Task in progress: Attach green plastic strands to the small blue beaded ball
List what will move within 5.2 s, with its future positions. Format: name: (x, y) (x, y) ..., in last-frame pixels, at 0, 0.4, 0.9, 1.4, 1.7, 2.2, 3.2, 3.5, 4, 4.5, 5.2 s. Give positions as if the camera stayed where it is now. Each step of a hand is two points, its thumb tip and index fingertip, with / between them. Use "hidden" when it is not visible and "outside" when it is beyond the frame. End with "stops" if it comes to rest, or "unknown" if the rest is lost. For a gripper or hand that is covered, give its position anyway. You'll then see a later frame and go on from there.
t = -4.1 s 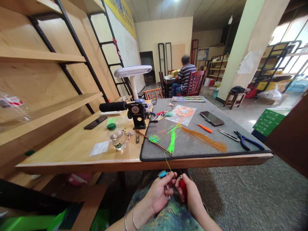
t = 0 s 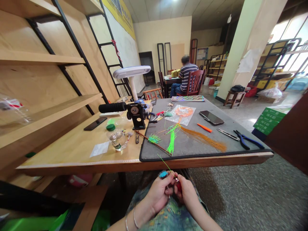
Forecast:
small blue beaded ball: (164, 175) (163, 174) (164, 174) (164, 174) (164, 174) (164, 175) (164, 175) (165, 175) (172, 186) (168, 183) (160, 177)
red lighter: (179, 185) (178, 185) (178, 185) (178, 185) (178, 185) (178, 185) (182, 187) (185, 184) (230, 138) (229, 139) (227, 140)
single green plastic strand: (165, 164) (165, 163) (165, 163) (165, 163) (165, 163) (165, 163) (165, 164) (167, 163) (181, 186) (175, 178) (167, 174)
left hand: (174, 174)/(175, 176) (174, 174)/(175, 176) (174, 173)/(175, 176) (174, 174)/(175, 176) (174, 174)/(175, 177) (174, 174)/(175, 177) (172, 172)/(175, 175) (174, 173)/(176, 177) (184, 190)/(186, 195) (177, 187)/(181, 189) (172, 180)/(173, 181)
right hand: (178, 172)/(175, 190) (178, 172)/(176, 190) (177, 173)/(174, 188) (174, 177)/(173, 187) (172, 179)/(173, 186) (177, 173)/(174, 189) (180, 173)/(177, 192) (185, 172)/(179, 188) (233, 142)/(230, 139) (216, 139)/(215, 139) (197, 162)/(194, 161)

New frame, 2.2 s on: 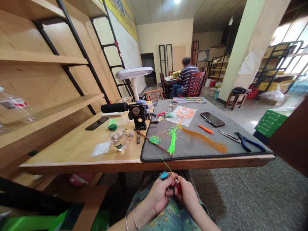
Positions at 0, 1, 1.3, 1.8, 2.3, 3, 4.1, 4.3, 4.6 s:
small blue beaded ball: (164, 176) (164, 175) (166, 176) (173, 187) (168, 184) (161, 177) (156, 171) (156, 175) (156, 174)
red lighter: (179, 187) (182, 188) (186, 186) (231, 140) (230, 141) stops
bundle of orange thread: (204, 139) (204, 139) (204, 139) (204, 139) (204, 139) (204, 139) (187, 132) (187, 134) (190, 136)
single green plastic strand: (166, 164) (166, 165) (168, 164) (182, 187) (175, 179) (168, 175) (160, 163) (161, 168) (161, 167)
left hand: (175, 175)/(176, 178) (172, 174)/(175, 176) (174, 174)/(176, 178) (184, 192)/(187, 197) (177, 188)/(181, 190) (172, 181)/(174, 182) (169, 171)/(170, 175) stops
right hand: (177, 174)/(174, 190) (180, 174)/(178, 193) (185, 174)/(180, 189) (234, 144)/(231, 141) (217, 141)/(216, 140) (198, 163)/(195, 162) (187, 135)/(190, 134) (185, 135)/(188, 133) (190, 136)/(190, 139)

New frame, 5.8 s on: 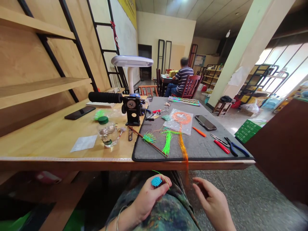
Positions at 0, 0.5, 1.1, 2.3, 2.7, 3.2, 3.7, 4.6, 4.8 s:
small blue beaded ball: (156, 182) (159, 176) (163, 173) (155, 174) stops
single green plastic strand: (162, 176) (163, 169) (171, 174) (163, 171) stops
left hand: (170, 184)/(170, 186) (171, 177)/(170, 180) (176, 182)/(175, 182) (167, 175)/(167, 176) (166, 174)/(165, 175) stops
right hand: (194, 185)/(193, 181) (176, 176)/(176, 180) (186, 199)/(183, 197) (174, 180)/(173, 185) (172, 180)/(170, 184) (167, 181)/(168, 190) stops

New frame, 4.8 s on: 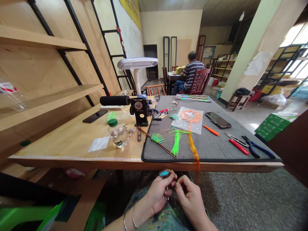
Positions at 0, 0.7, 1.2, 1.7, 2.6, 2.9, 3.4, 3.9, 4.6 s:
left hand: (175, 175)/(174, 176) (175, 176)/(174, 174) (175, 176)/(173, 175) (175, 175)/(173, 174) (175, 175)/(173, 173) (175, 174)/(173, 173) (174, 175)/(172, 170) stops

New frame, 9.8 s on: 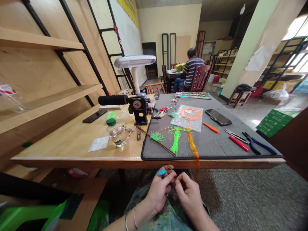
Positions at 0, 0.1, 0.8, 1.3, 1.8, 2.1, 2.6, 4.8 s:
right hand: (176, 180)/(177, 188) (176, 180)/(178, 188) (176, 179)/(178, 188) (176, 180)/(178, 188) (176, 179)/(178, 188) (175, 179)/(178, 188) (175, 179)/(178, 187) (224, 130)/(223, 129)

